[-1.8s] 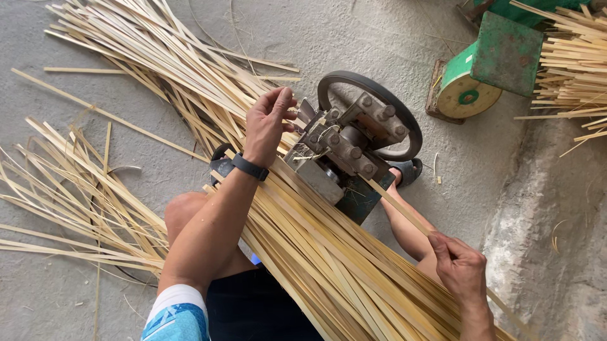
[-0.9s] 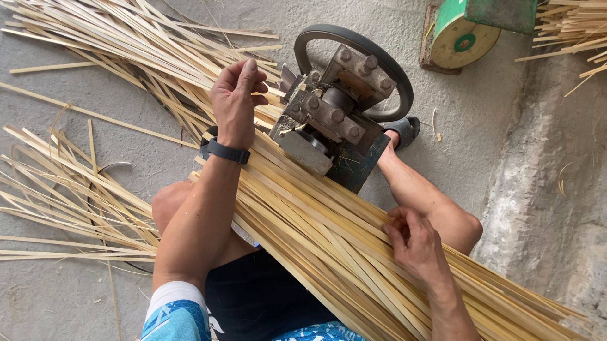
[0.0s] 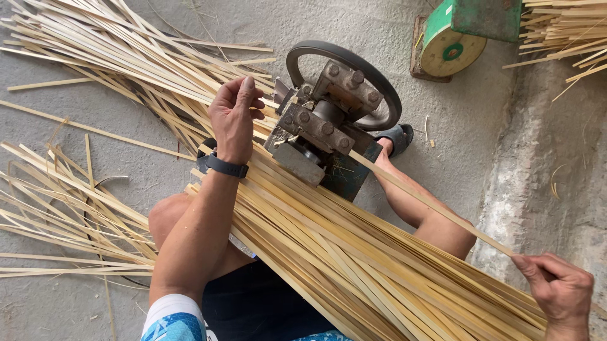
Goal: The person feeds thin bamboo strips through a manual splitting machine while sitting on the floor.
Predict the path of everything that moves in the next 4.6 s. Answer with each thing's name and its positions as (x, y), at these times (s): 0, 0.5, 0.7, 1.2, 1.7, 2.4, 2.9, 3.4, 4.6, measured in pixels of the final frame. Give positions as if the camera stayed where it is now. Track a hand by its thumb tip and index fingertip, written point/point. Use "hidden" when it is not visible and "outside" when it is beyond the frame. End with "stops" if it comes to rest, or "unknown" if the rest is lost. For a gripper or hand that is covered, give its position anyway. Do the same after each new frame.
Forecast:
thin bamboo strip: (498, 246) (465, 232) (423, 197) (260, 109) hidden hidden hidden hidden hidden
thin bamboo strip: hidden hidden hidden hidden (488, 244) (371, 164) hidden hidden hidden
thin bamboo strip: hidden hidden hidden hidden hidden hidden (400, 245) (405, 250) (436, 213)
short bamboo sliver: hidden hidden (261, 90) (235, 75) hidden hidden hidden (242, 99) (238, 93)
left hand: (248, 82)/(253, 82) (251, 85)/(258, 85) (249, 83)/(262, 87) (240, 79)/(249, 71) (229, 78)/(239, 78) (241, 78)/(247, 84) (240, 79)/(248, 85) (258, 91)/(264, 95) (250, 81)/(265, 82)
right hand: (512, 256)/(517, 263) (444, 217)/(449, 209) (417, 231)/(430, 211) (415, 246)/(413, 241) (496, 245)/(501, 249) (369, 234)/(372, 227) (374, 250)/(379, 243) (402, 263)/(401, 251) (442, 218)/(446, 212)

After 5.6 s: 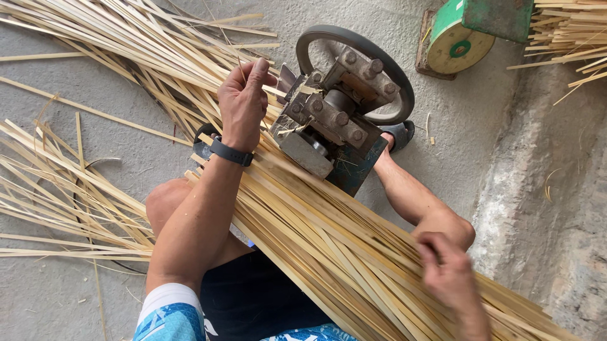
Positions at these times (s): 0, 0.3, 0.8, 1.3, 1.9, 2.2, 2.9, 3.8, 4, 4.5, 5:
thin bamboo strip: (417, 242) (459, 261) (490, 249) (444, 214) (370, 152) hidden hidden hidden hidden hidden hidden
thin bamboo strip: hidden hidden hidden hidden hidden hidden (460, 247) (420, 195) (402, 182) hidden hidden
thin bamboo strip: hidden hidden hidden hidden hidden hidden hidden hidden hidden (466, 231) (483, 235)
short bamboo sliver: (242, 72) (241, 73) (242, 71) (241, 67) (310, 146) (333, 163) (221, 79) (250, 78) (247, 76) (239, 72) (239, 70)
left hand: (260, 62)/(267, 67) (260, 63)/(266, 68) (260, 63)/(267, 69) (256, 60)/(266, 66) (372, 196)/(356, 189) (368, 224)/(364, 217) (239, 66)/(247, 76) (270, 70)/(273, 68) (268, 68)/(273, 68) (258, 62)/(264, 67) (259, 63)/(265, 67)
right hand: (421, 247)/(420, 241) (462, 261)/(463, 262) (501, 251)/(499, 266) (442, 214)/(443, 209) (378, 239)/(382, 233) (390, 240)/(393, 236) (471, 250)/(471, 241) (437, 213)/(443, 204) (434, 214)/(446, 206) (462, 232)/(460, 227) (488, 234)/(490, 237)

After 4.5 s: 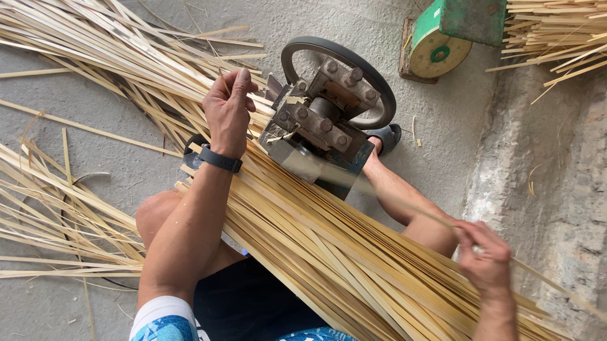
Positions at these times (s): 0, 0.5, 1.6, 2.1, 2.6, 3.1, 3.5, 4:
thin bamboo strip: (455, 228) (472, 232) hidden hidden hidden hidden hidden hidden
thin bamboo strip: hidden hidden (479, 246) (414, 199) (360, 153) hidden hidden hidden
thin bamboo strip: hidden hidden hidden hidden hidden (482, 231) (431, 209) (362, 156)
short bamboo sliver: (226, 83) (226, 81) (231, 85) (230, 89) (230, 87) (230, 86) (233, 89) (249, 68)
left hand: (244, 73)/(250, 77) (244, 74)/(251, 77) (248, 77)/(254, 79) (249, 78)/(255, 80) (251, 78)/(255, 79) (250, 76)/(256, 79) (253, 80)/(258, 83) (236, 68)/(261, 67)
right hand: (451, 229)/(449, 225) (476, 231)/(478, 233) (431, 216)/(435, 210) (367, 189)/(370, 172) (373, 226)/(372, 224) (477, 232)/(480, 228) (393, 201)/(401, 185) (368, 230)/(368, 225)

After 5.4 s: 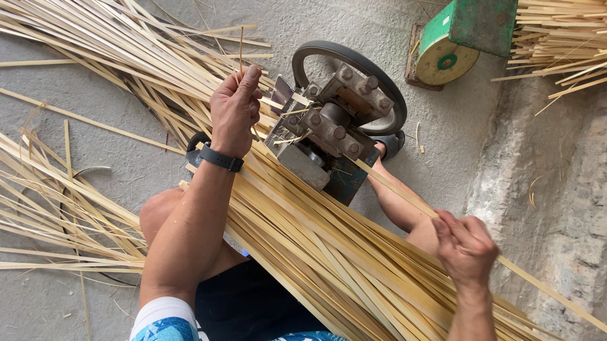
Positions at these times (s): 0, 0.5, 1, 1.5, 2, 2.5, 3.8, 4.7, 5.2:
thin bamboo strip: (474, 242) (432, 199) hidden hidden hidden hidden hidden hidden hidden
thin bamboo strip: hidden hidden (411, 239) (467, 237) (366, 159) hidden hidden hidden hidden
thin bamboo strip: hidden hidden hidden hidden hidden (398, 242) (451, 241) (372, 164) hidden
thin bamboo strip: hidden hidden hidden hidden hidden hidden hidden (417, 237) (474, 244)
right hand: (433, 219)/(438, 210) (365, 233)/(368, 228) (410, 248)/(411, 235) (401, 204)/(411, 192) (363, 229)/(364, 224) (380, 243)/(379, 235) (456, 246)/(458, 241) (402, 229)/(403, 225) (435, 222)/(441, 212)

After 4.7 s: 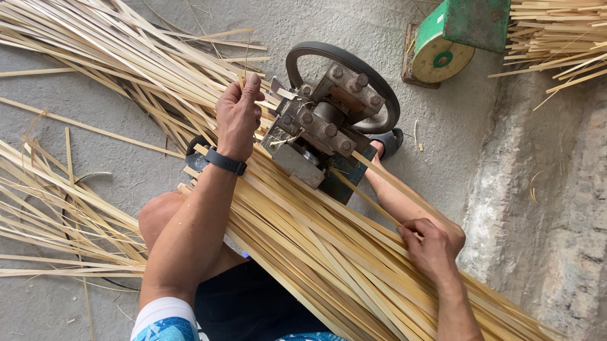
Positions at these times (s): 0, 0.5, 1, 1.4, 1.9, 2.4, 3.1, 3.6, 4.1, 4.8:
thin bamboo strip: (417, 237) (474, 242) (450, 225) (374, 167) hidden hidden hidden hidden hidden hidden
thin bamboo strip: hidden hidden hidden hidden (470, 243) (424, 211) (192, 64) (218, 30) (448, 216) (460, 236)
short bamboo sliver: (243, 74) (244, 76) (239, 75) (245, 77) (246, 79) (244, 84) (248, 92) hidden hidden (242, 94)
left hand: (252, 77)/(259, 92) (253, 78)/(260, 91) (250, 76)/(259, 85) (255, 78)/(263, 88) (255, 78)/(263, 89) (257, 81)/(264, 87) (264, 92)/(264, 92) (224, 78)/(239, 72) (332, 167)/(348, 154) (262, 88)/(267, 85)
right hand: (402, 229)/(403, 225) (434, 221)/(439, 211) (379, 206)/(386, 188) (366, 236)/(369, 226) (427, 222)/(432, 213) (379, 196)/(388, 179) (413, 212)/(419, 206) (412, 219)/(424, 201) (431, 214)/(438, 197) (399, 196)/(403, 185)

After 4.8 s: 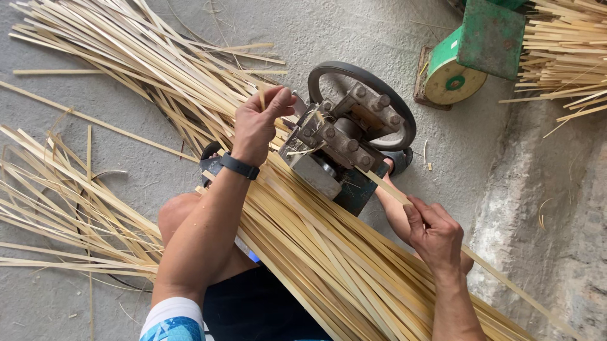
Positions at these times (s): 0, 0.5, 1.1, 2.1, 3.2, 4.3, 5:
thin bamboo strip: (465, 249) (376, 172) hidden hidden hidden hidden hidden
thin bamboo strip: hidden hidden (425, 260) (472, 253) (284, 109) hidden hidden
thin bamboo strip: hidden hidden hidden hidden (446, 289) (482, 254) (371, 181)
right hand: (407, 206)/(410, 196) (417, 223)/(433, 213) (407, 249)/(408, 244) (458, 248)/(459, 243) (454, 276)/(443, 267) (391, 196)/(397, 199) (402, 216)/(399, 218)

